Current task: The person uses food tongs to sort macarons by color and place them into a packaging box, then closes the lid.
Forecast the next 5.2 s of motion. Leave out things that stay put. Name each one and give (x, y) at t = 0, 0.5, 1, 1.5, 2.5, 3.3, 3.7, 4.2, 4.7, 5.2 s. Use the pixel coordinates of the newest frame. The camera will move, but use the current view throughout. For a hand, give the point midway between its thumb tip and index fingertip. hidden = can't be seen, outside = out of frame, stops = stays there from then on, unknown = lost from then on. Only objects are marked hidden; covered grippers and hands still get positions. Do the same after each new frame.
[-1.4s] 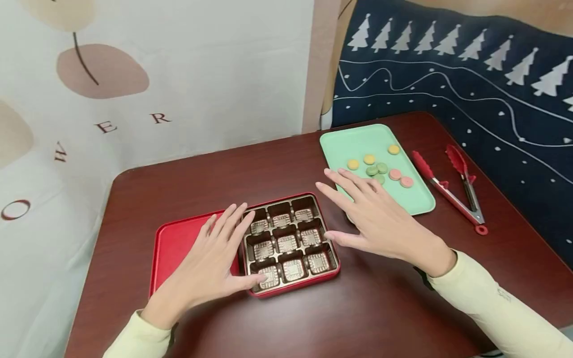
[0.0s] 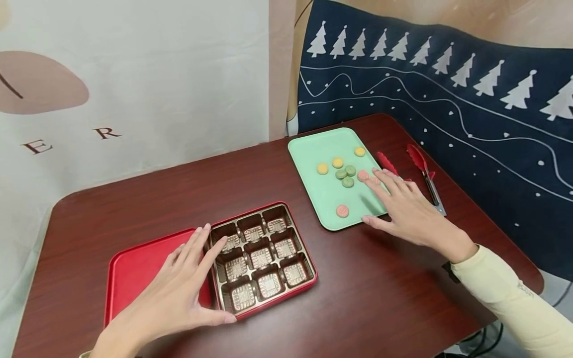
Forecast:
red and steel food tongs: (421, 175) (421, 175) (421, 175) (415, 179) (385, 180) (360, 183) (354, 181) (332, 182) (302, 200) (291, 216)
green macaron: (340, 174) (340, 174) (340, 174) (340, 174) (340, 174) (340, 174) (340, 174) (339, 177) (332, 185) (336, 198)
right hand: (357, 199) (395, 185) (410, 177) (411, 189) (399, 188) (375, 187) (370, 186) (369, 185) (365, 197) (364, 210)

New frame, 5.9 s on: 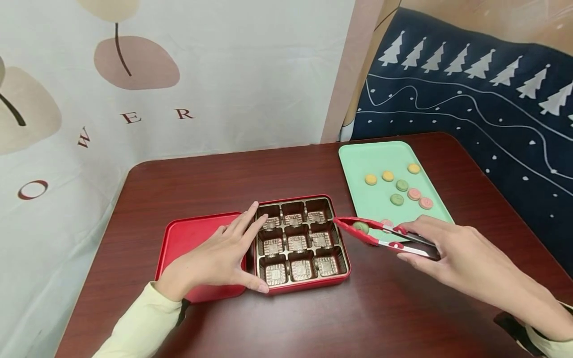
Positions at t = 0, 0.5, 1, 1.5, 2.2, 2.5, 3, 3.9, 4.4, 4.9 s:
red and steel food tongs: (389, 237) (372, 254) (365, 264) (363, 265) (387, 248) (397, 237) (415, 222) (430, 215) stops
green macaron: (360, 228) (343, 246) (336, 257) (324, 267) stops
right hand: (396, 247) (377, 263) (368, 272) (368, 274) (390, 259) (402, 248) (421, 235) (435, 227) stops

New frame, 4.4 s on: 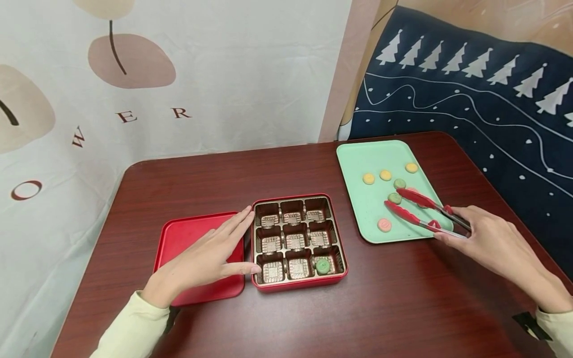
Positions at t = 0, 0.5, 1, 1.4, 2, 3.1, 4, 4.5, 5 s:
red and steel food tongs: (431, 214) (431, 214) (432, 214) (428, 212) (414, 219) (382, 245) (360, 261) (356, 268) (359, 266)
green macaron: (394, 198) (393, 198) (392, 197) (387, 195) (365, 200) (327, 228) (309, 249) (306, 259) (297, 269)
right hand: (437, 225) (437, 225) (438, 225) (436, 224) (420, 231) (389, 257) (365, 271) stops

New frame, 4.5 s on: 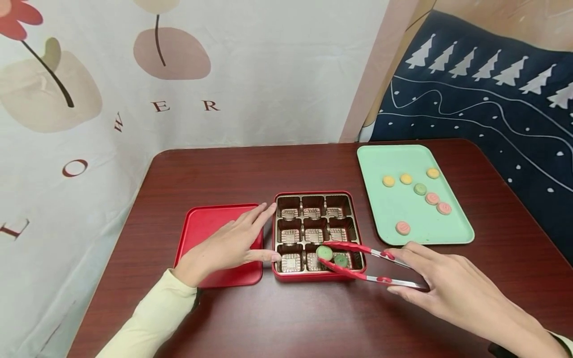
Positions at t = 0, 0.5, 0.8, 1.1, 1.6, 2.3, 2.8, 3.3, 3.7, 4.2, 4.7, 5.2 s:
red and steel food tongs: (374, 265) (377, 264) (388, 254) (401, 246) (415, 239) (436, 226) (448, 217) (455, 206) (456, 203) (455, 201) (457, 201) (451, 204)
green macaron: (324, 254) (315, 263) stops
green macaron: (420, 189) (420, 189) (420, 189) (420, 189) (420, 189) (420, 189) (420, 189) (420, 189) (420, 189) (419, 188) (420, 187) (407, 186)
right hand: (382, 274) (384, 272) (394, 267) (408, 258) (423, 252) (444, 241) (456, 230) (464, 218) (464, 213) (462, 211) (465, 211) (459, 215)

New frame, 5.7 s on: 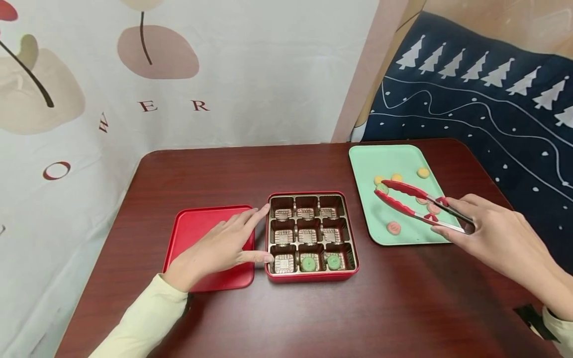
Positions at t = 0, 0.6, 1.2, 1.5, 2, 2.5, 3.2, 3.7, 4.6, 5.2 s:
red and steel food tongs: (430, 207) (416, 215) (402, 226) (389, 231) (366, 237) (345, 246) (327, 255) (322, 260) (352, 248) (386, 242)
green macaron: (382, 189) (378, 201) (365, 213) (352, 220) (330, 228) (310, 238) (294, 250) (289, 258) (282, 261) (282, 261)
right hand: (436, 220) (424, 225) (411, 234) (395, 239) (370, 247) (350, 254) (333, 262) (326, 270) (355, 259) (388, 251)

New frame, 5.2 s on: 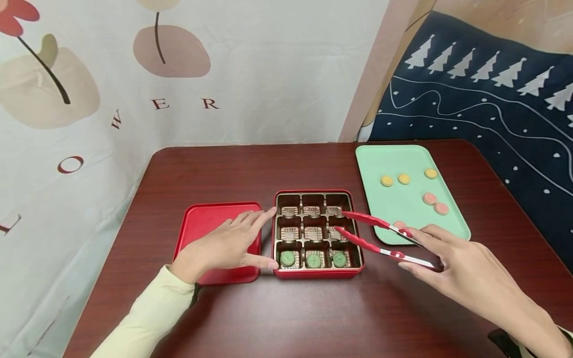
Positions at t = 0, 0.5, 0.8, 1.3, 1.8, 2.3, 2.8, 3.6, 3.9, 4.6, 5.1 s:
red and steel food tongs: (392, 241) (409, 239) (422, 241) (434, 242) (441, 242) (444, 243) (444, 238) (416, 236) (396, 239) (385, 236) (382, 237)
pink macaron: (399, 226) (399, 226) (399, 226) (399, 226) (399, 226) (400, 225) (397, 217) (364, 215) (347, 221) (337, 222) (333, 227)
right hand: (394, 250) (416, 250) (428, 252) (443, 255) (450, 255) (449, 259) (450, 252) (422, 247) (400, 248) (388, 245) (386, 246)

